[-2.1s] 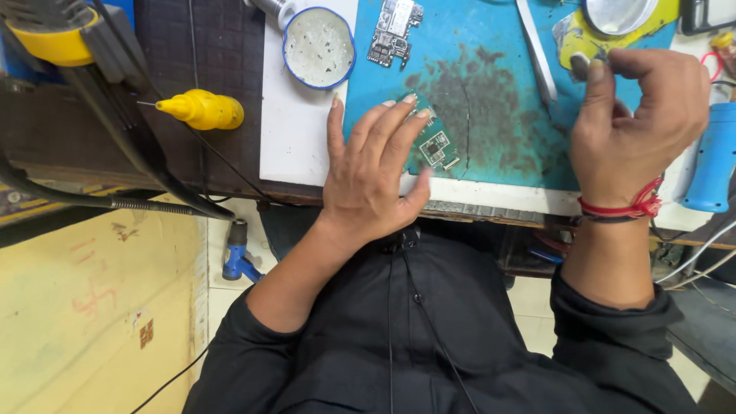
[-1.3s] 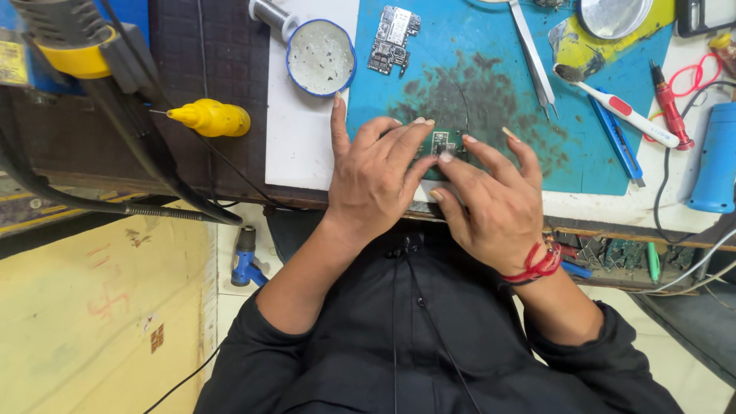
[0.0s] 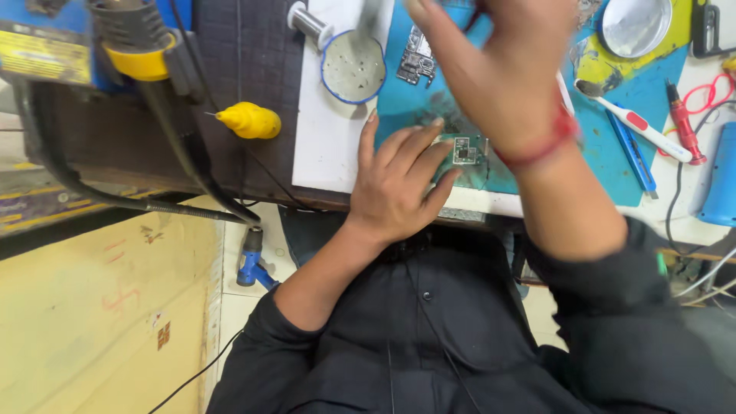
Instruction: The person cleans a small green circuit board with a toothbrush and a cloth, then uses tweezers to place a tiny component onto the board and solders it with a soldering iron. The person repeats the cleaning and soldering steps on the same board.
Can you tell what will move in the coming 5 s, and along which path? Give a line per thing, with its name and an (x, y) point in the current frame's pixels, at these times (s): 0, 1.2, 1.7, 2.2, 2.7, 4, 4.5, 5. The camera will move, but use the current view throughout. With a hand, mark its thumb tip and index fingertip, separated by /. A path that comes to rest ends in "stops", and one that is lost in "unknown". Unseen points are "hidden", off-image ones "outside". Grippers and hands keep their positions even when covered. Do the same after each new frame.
small green circuit board: (458, 151) (442, 151) (451, 149) (448, 150) (449, 148) (448, 146) (446, 145) (468, 141)
gray cleaning cloth: hidden (456, 239) (463, 159) (458, 153) (461, 150) (474, 159) (481, 143) (467, 165)
left hand: (452, 177)/(441, 147) (464, 236)/(458, 231) (440, 172)/(442, 135) (444, 170)/(449, 138) (444, 169)/(449, 137) (439, 166)/(455, 135) (441, 165)/(438, 145) (459, 191)/(450, 138)

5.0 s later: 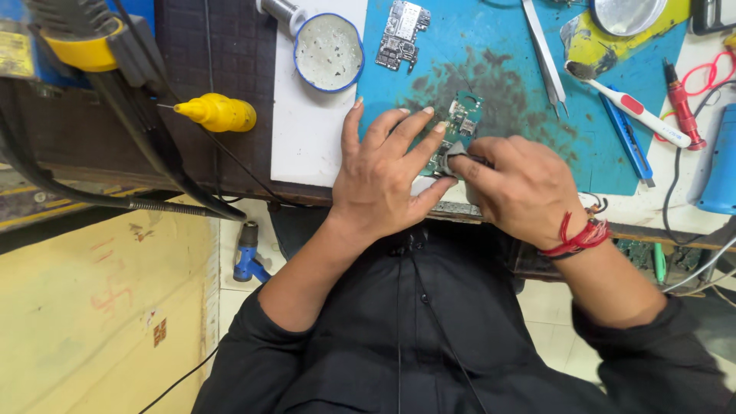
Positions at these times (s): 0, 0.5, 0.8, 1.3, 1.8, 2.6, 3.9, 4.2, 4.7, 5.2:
gray cleaning cloth: (457, 155) (457, 152) (463, 143) (455, 151) (443, 236) (420, 221) (453, 205) (437, 204) (428, 211) (429, 219)
metal tweezers: (546, 56) (546, 56) (546, 56) (546, 56) (546, 56) hidden (545, 220) (518, 218) (453, 244) (468, 249)
white and red toothbrush: (630, 105) (630, 105) (630, 105) (630, 105) (630, 105) (609, 76) (624, 106) stops
left hand: (449, 182)/(438, 127) (451, 182)/(443, 130) (453, 181)/(444, 131) (450, 181)/(442, 129) (449, 240)/(443, 189) (412, 209)/(427, 201) (444, 245)/(429, 218) (437, 236)/(435, 229) (436, 246)/(435, 239) (436, 212)/(436, 205)
right hand: (477, 181)/(458, 158) (477, 177)/(457, 156) (478, 177)/(459, 153) (474, 178)/(456, 156) (460, 241)/(449, 223) (558, 124)/(577, 91) (519, 223)/(509, 217) (513, 221)/(516, 209) (456, 241)/(457, 223) (440, 232)/(435, 226)

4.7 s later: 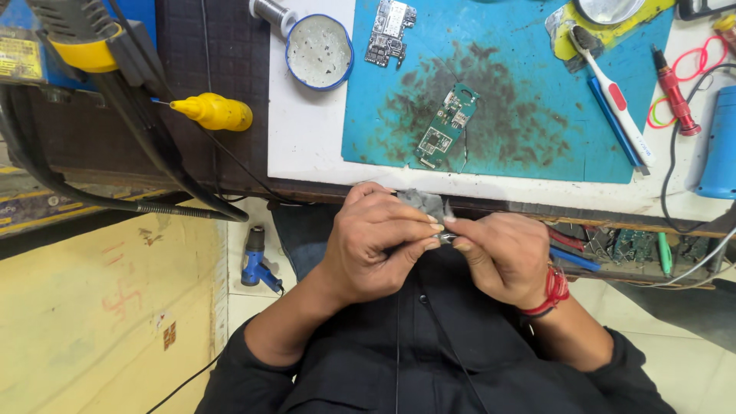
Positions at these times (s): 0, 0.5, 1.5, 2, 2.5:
gray cleaning cloth: (424, 206) (425, 214) (493, 225) (533, 145) (519, 158)
metal tweezers: (449, 237) (464, 241) (495, 250) (561, 144) (537, 162)
left hand: (432, 239)/(431, 232) (431, 205)/(431, 199) (465, 265)/(465, 235) (434, 160)/(440, 101) (433, 160)/(436, 97)
right hand: (454, 236)/(454, 217) (438, 227)/(433, 221) (502, 190)/(500, 176) (481, 143)/(486, 131) (466, 145)/(469, 136)

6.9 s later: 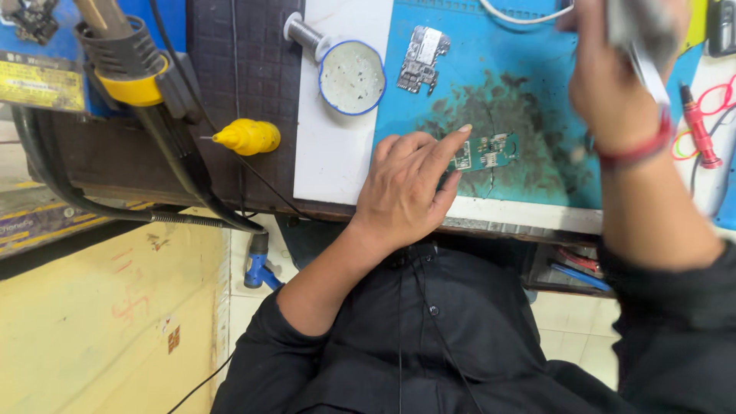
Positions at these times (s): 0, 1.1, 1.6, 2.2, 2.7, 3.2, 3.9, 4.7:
small green circuit board: (481, 152) (461, 148) (461, 145) (471, 150) (474, 152) stops
gray cleaning cloth: (638, 25) (509, 197) (491, 195) (506, 206) (509, 209) (497, 213) (494, 218) (521, 206)
metal tweezers: (644, 63) (530, 205) (514, 204) (533, 217) (536, 222) (515, 226) (512, 239) (553, 225)
left hand: (455, 177)/(466, 125) (437, 172)/(435, 136) (441, 170)/(438, 144) (446, 173)/(445, 146) (449, 174)/(449, 147) (452, 176)/(452, 146) stops
right hand: outside (470, 175)/(474, 160) (463, 176)/(470, 166) (475, 178)/(484, 172) (477, 182)/(485, 176) (469, 191)/(484, 174) (468, 193)/(480, 177) (485, 175)/(497, 162)

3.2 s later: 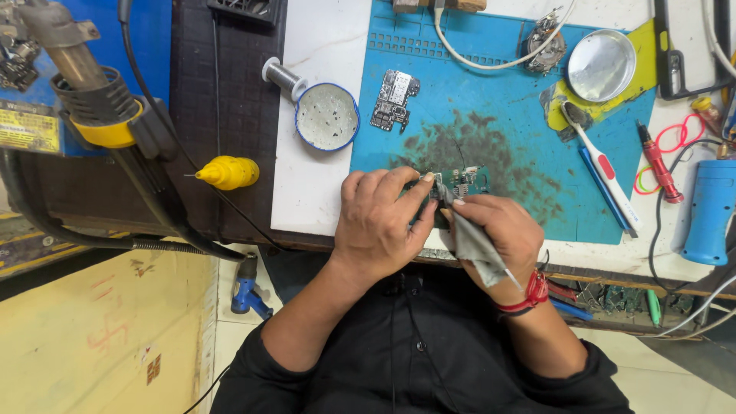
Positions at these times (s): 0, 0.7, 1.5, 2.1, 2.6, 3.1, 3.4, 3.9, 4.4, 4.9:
small green circuit board: (455, 183) (457, 186) (455, 186) (439, 201) (438, 200) (438, 200) (437, 200) (438, 200) (436, 199) (432, 193)
gray cleaning cloth: (475, 243) (471, 248) (497, 236) (507, 231) (501, 231) (496, 233) (495, 234) (493, 238) (488, 239) (483, 242)
metal tweezers: (492, 255) (489, 269) (528, 255) (533, 241) (524, 238) (521, 242) (520, 242) (518, 249) (514, 250) (508, 257)
right hand: (448, 221)/(461, 204) (447, 222)/(456, 207) (462, 205)/(473, 193) (469, 206)/(476, 196) (461, 208)/(469, 195) (460, 210)/(468, 197) (462, 209)/(471, 199) (459, 213)/(467, 201) (456, 214)/(466, 202) (452, 218)/(463, 205)

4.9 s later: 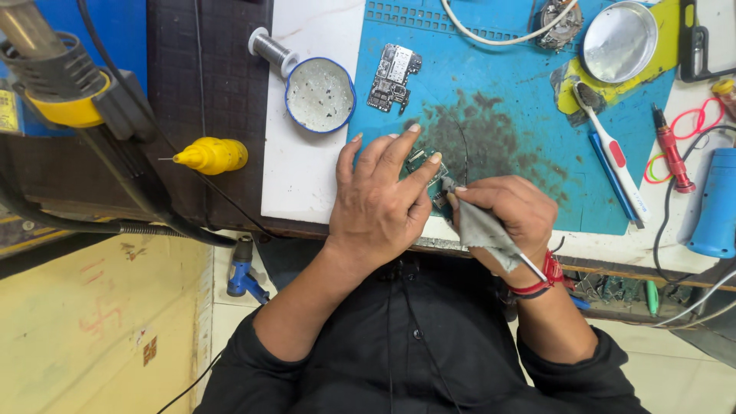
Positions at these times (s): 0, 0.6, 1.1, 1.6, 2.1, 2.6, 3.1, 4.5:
gray cleaning cloth: (483, 230) (473, 231) (472, 231) (469, 229) (473, 228) (471, 228) (465, 232) (462, 230)
metal tweezers: (508, 246) (498, 247) (498, 248) (493, 248) (499, 247) (498, 249) (489, 255) (485, 256)

